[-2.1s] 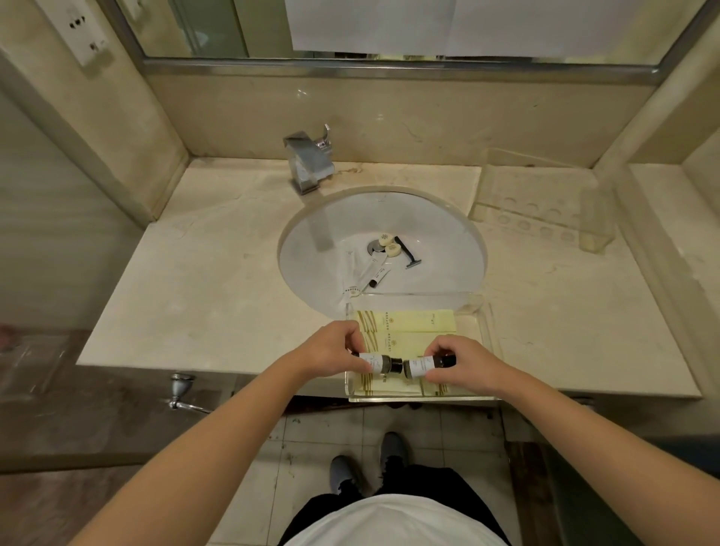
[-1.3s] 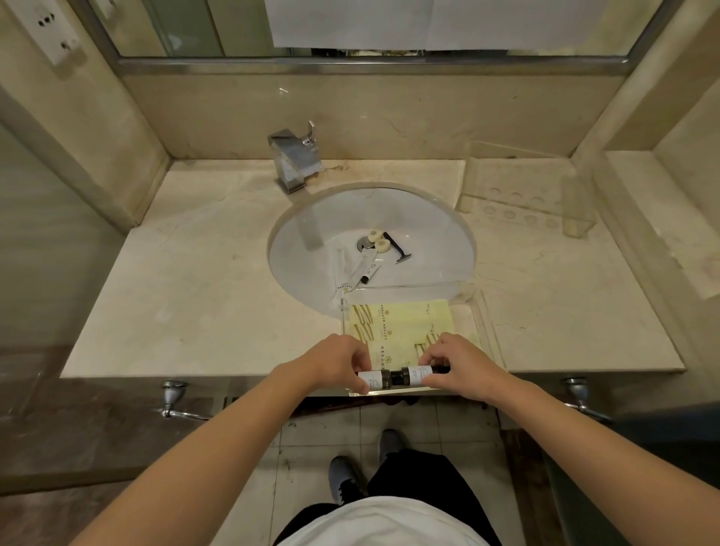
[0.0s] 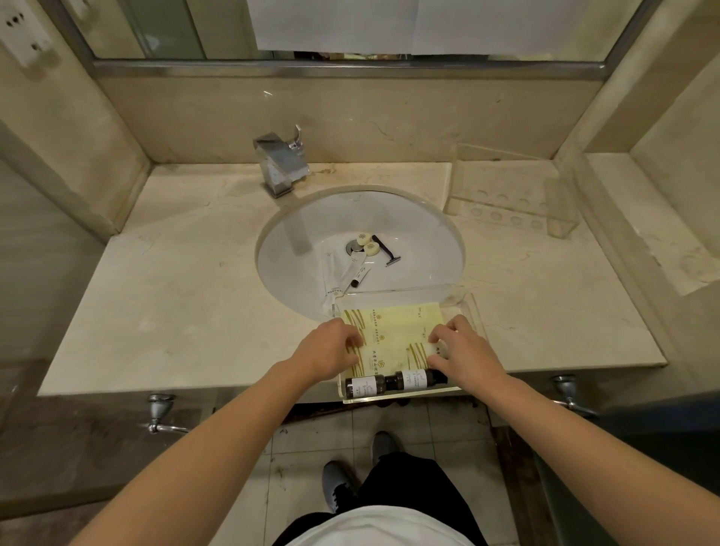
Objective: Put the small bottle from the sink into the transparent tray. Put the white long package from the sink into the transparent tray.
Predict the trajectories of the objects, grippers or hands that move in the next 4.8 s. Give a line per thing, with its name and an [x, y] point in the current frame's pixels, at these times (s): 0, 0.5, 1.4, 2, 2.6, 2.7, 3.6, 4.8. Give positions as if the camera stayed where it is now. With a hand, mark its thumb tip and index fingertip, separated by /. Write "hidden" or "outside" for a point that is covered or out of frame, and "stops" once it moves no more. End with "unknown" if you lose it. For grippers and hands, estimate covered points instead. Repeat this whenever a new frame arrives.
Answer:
long white package: [330, 275] [330, 275] [330, 275] [330, 275] [330, 275] [333, 280] [352, 274] [373, 275]
long white package: [348, 276] [348, 276] [348, 276] [348, 276] [348, 276] [348, 276] [374, 279] [406, 272]
left hand: [357, 353]/[361, 341] [358, 351]/[359, 344] [339, 277]/[344, 277] [344, 269]/[347, 272] [348, 291]/[321, 278] [344, 294]/[320, 280] [357, 271]/[361, 274] [340, 266]/[333, 260]
right hand: [429, 354]/[431, 337] [427, 346]/[429, 330] [423, 276]/[422, 283] [410, 269]/[408, 275] [372, 285]/[371, 287] [370, 287]/[372, 288] [369, 272]/[364, 274] [418, 302]/[418, 292]

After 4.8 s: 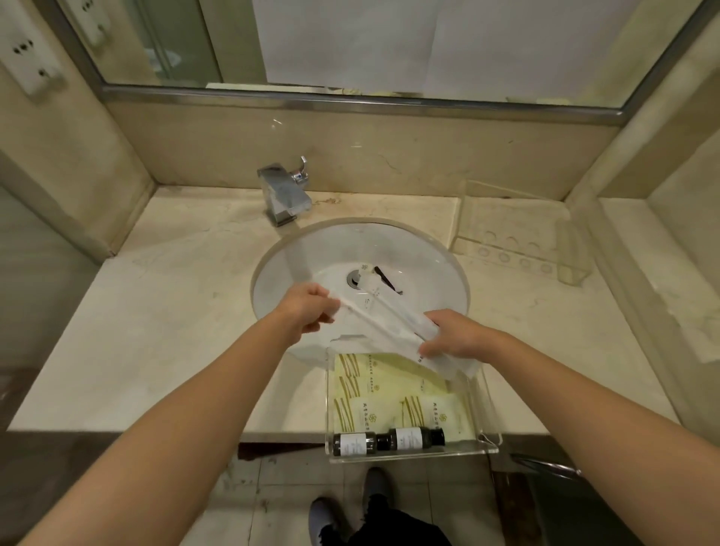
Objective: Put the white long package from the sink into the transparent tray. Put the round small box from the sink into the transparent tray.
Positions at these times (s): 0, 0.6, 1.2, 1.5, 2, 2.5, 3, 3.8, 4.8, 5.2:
long white package: [371, 319] [382, 347] [390, 354] stops
long white package: [406, 316] [408, 323] [393, 349] [390, 365] [388, 375] [390, 376] stops
left hand: [337, 308]/[330, 302] [339, 360]/[332, 361] [338, 334]/[347, 323] [348, 360]/[348, 362] [341, 363]/[334, 365] [345, 381]/[332, 368] [344, 321]/[334, 323] [349, 300]/[347, 302] [364, 279]/[364, 275] [354, 277]/[357, 266]
right hand: [417, 353]/[418, 342] [437, 343]/[436, 342] [429, 369]/[438, 368] [434, 380]/[439, 382] [439, 363]/[432, 361] [438, 362]/[435, 360] [427, 323]/[423, 327] [410, 302]/[409, 304] [378, 295]/[369, 283] [379, 293]/[371, 288]

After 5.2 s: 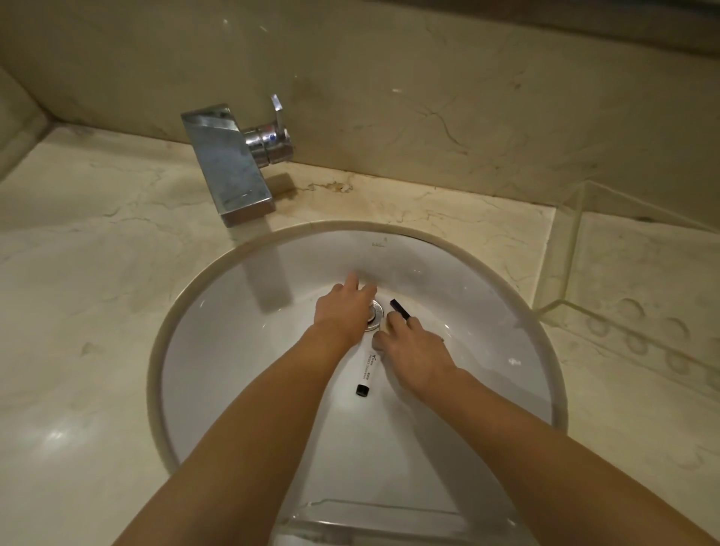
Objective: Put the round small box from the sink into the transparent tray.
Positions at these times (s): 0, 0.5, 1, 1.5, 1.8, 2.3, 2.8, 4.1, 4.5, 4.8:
small round cream box: hidden [342, 315] [345, 333] [350, 390] [326, 467] outside outside outside stops
small round cream box: hidden hidden [404, 359] [399, 395] [388, 468] outside outside outside stops
left hand: [358, 311]/[366, 292] [344, 321]/[340, 306] [345, 345]/[358, 315] [357, 398]/[366, 359] [331, 469]/[351, 435] outside outside outside/[299, 540] [309, 445]/[305, 451] [335, 404]/[334, 406]
right hand: [394, 349]/[383, 334] [409, 362]/[394, 337] [399, 355]/[397, 347] [394, 400]/[387, 378] [379, 473]/[376, 458] outside outside outside [462, 495]/[447, 507] [465, 432]/[455, 438]

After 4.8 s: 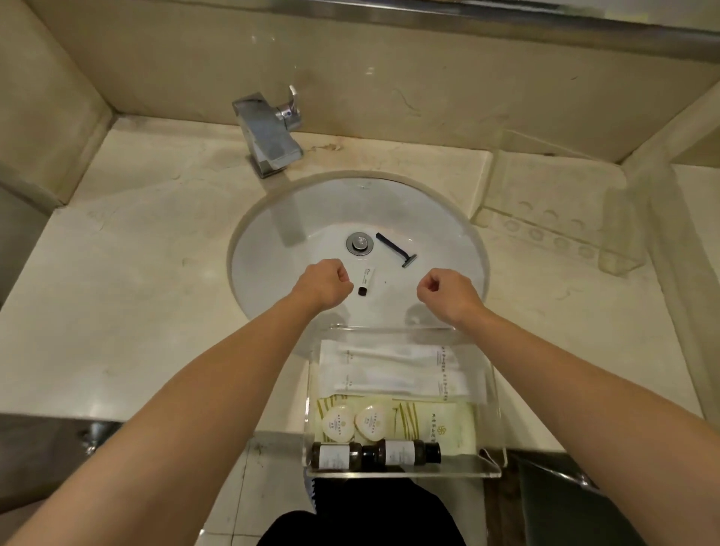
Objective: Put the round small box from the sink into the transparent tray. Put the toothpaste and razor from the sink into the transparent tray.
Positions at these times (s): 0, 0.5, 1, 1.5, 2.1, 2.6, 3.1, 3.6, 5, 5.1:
small white toothpaste tube: [366, 281] [365, 276] [364, 277] [363, 279] [380, 277] [401, 348] [420, 401] [435, 426] [450, 333] [450, 333]
dark disposable razor: [395, 249] [395, 249] [394, 249] [405, 254] [412, 268] [428, 332] [438, 420] [444, 429] [451, 343] [451, 343]
left hand: [345, 283]/[345, 284] [361, 281]/[369, 276] [366, 286]/[370, 280] [366, 271]/[357, 268] [373, 267]/[370, 277] [390, 349]/[394, 341] [391, 390]/[399, 392] [411, 419]/[416, 419] [309, 345]/[301, 331] [308, 347]/[306, 358]
right hand: [426, 289]/[420, 295] [418, 279]/[421, 268] [405, 273]/[403, 275] [417, 264]/[408, 273] [429, 282]/[420, 276] [444, 351]/[441, 351] [458, 430]/[455, 426] [465, 439]/[464, 434] [501, 394]/[503, 394] [504, 397]/[494, 405]

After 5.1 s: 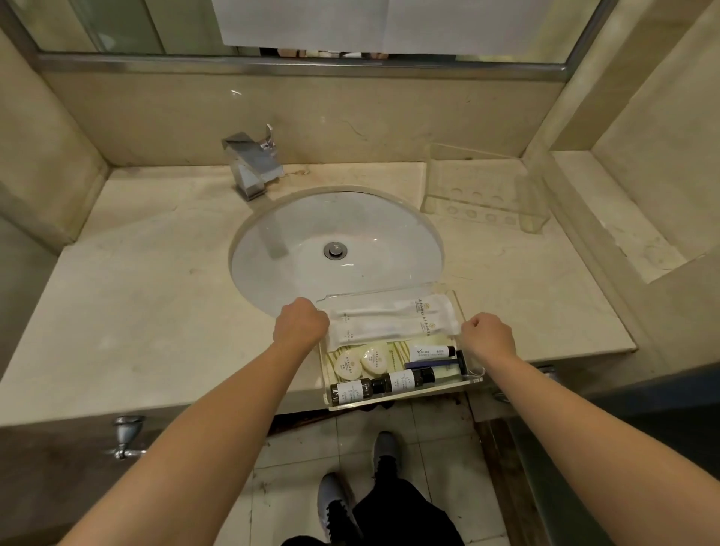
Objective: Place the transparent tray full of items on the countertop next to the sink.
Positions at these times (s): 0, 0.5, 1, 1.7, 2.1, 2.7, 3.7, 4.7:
transparent tray: [394, 344] [396, 337] [444, 289] [477, 250] [481, 239] [485, 223] [484, 201] [502, 171]
clear acrylic tray case: [484, 189] [484, 189] [484, 189] [484, 189] [484, 189] [484, 189] [484, 189] [501, 168]
left hand: [312, 315]/[312, 323] [320, 299]/[325, 310] [379, 250]/[382, 258] [435, 220]/[419, 216] [441, 209]/[429, 214] [442, 191]/[439, 219] [450, 194]/[429, 202] [494, 158]/[475, 169]
right hand: [472, 324]/[467, 333] [471, 322]/[466, 334] [517, 284]/[509, 292] [544, 239]/[540, 251] [548, 233]/[545, 246] [550, 217]/[536, 238] [543, 212]/[533, 227] [533, 191]/[530, 191]

